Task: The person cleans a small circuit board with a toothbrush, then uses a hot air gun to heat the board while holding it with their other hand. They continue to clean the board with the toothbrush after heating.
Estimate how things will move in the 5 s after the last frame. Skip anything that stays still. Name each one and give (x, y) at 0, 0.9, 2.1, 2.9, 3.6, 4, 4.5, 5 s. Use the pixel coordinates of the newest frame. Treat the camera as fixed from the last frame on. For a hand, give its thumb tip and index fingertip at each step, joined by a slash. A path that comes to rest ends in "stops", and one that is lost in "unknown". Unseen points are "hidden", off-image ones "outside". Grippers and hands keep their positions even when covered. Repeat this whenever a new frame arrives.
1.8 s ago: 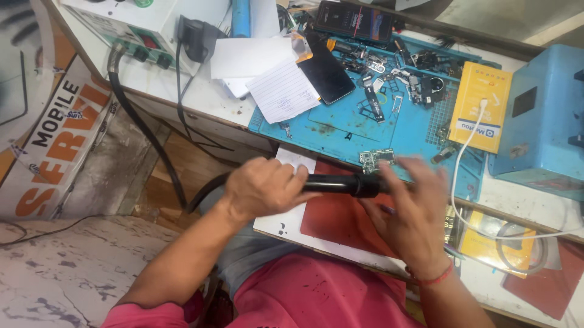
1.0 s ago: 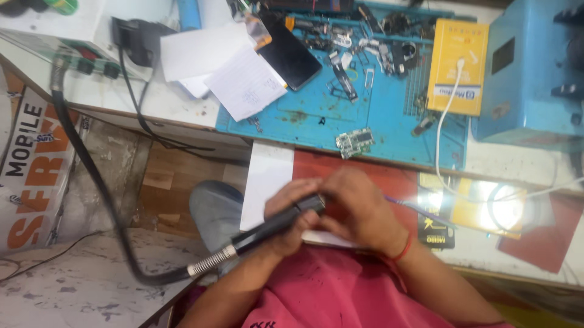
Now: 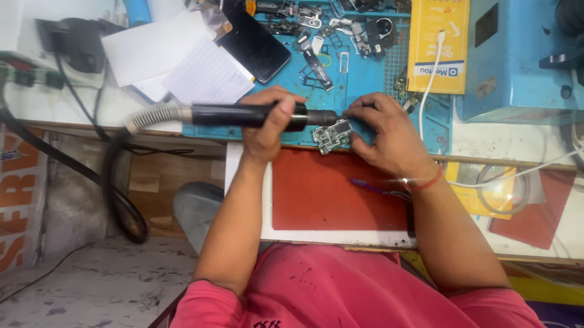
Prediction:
black hot air gun with hose: (245, 115) (235, 120) (245, 126) (235, 120) (229, 122) (225, 117) (246, 127) (233, 124)
small green circuit board: (332, 136) (330, 126) (329, 126) (325, 119) (320, 122) (320, 117) (324, 128) (323, 127)
left hand: (289, 101)/(301, 100) (288, 111)/(293, 103) (300, 116)/(298, 106) (291, 113)/(291, 111) (286, 110)/(289, 106) (280, 106)/(284, 104) (297, 116)/(297, 116) (278, 102)/(284, 103)
right hand: (355, 133)/(348, 110) (352, 126)/(346, 103) (349, 125)/(347, 106) (329, 138)/(344, 105) (347, 128)/(344, 108) (349, 125)/(345, 106) (347, 129)/(343, 107) (346, 129)/(342, 107)

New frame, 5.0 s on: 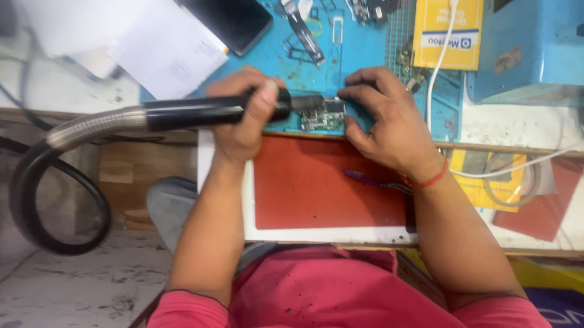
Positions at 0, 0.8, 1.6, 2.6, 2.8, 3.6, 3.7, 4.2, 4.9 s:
black hot air gun with hose: (214, 110) (214, 102) (214, 105) (220, 112) (225, 107) (225, 105) (229, 105) (226, 108) (221, 109)
small green circuit board: (323, 114) (321, 101) (323, 109) (327, 121) (327, 111) stops
left hand: (268, 83)/(277, 85) (278, 86)/(283, 85) (277, 87)/(284, 90) (271, 92)/(282, 100) (283, 97)/(291, 99) (278, 83)/(283, 86) (288, 93)/(293, 93) (286, 94)/(291, 95) (283, 95)/(288, 98)

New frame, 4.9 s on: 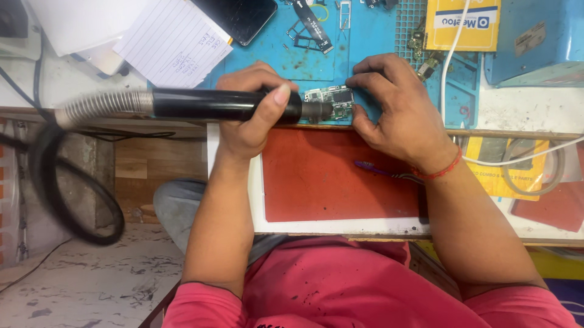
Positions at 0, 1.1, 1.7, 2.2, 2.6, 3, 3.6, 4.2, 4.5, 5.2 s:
black hot air gun with hose: (223, 105) (219, 97) (224, 96) (225, 97) (219, 93) (229, 99) (228, 101) (234, 101) (227, 97) (234, 102)
left hand: (285, 89)/(291, 92) (281, 73)/(283, 81) (276, 69)/(281, 79) (288, 79)/(288, 87) (283, 72)/(285, 79) (290, 78)/(291, 79) (291, 84)/(293, 80) (297, 84)/(296, 81) (287, 80)/(294, 81) (294, 75)/(294, 72)

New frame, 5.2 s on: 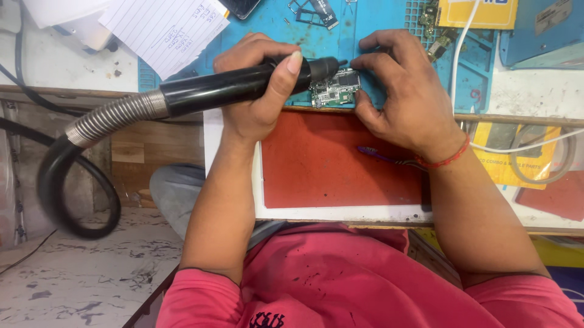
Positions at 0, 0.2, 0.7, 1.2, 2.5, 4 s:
black hot air gun with hose: (232, 87) (226, 84) (227, 88) (218, 82) (232, 90) (230, 87)
left hand: (295, 59)/(295, 56) (285, 53)/(288, 53) (300, 72)/(303, 68) (286, 61)/(291, 58) (294, 59)/(294, 58) (295, 63)/(297, 63)
right hand: (361, 91)/(362, 67) (361, 93)/(362, 67) (370, 88)/(367, 60) (371, 87)/(369, 57) (370, 87)/(368, 64) (370, 89)/(366, 62)

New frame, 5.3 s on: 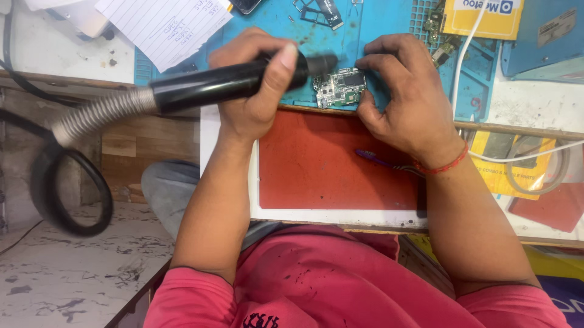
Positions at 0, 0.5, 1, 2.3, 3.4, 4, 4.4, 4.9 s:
black hot air gun with hose: (226, 83) (230, 83) (229, 83) (236, 89) (234, 92) (236, 92) (248, 100) (234, 94)
left hand: (288, 57)/(290, 56) (297, 69)/(298, 69) (301, 69)/(300, 69) (304, 74)/(309, 70) (309, 82)/(312, 77) (305, 78)/(305, 74) (317, 102)/(323, 84) (301, 80)/(308, 68)

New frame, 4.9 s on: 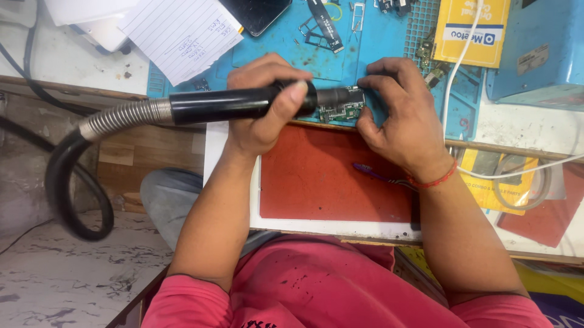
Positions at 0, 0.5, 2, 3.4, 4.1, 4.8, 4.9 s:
left hand: (301, 93)/(307, 82) (300, 82)/(304, 81) (315, 95)/(316, 82) (304, 88)/(304, 84) (311, 94)/(309, 88) stops

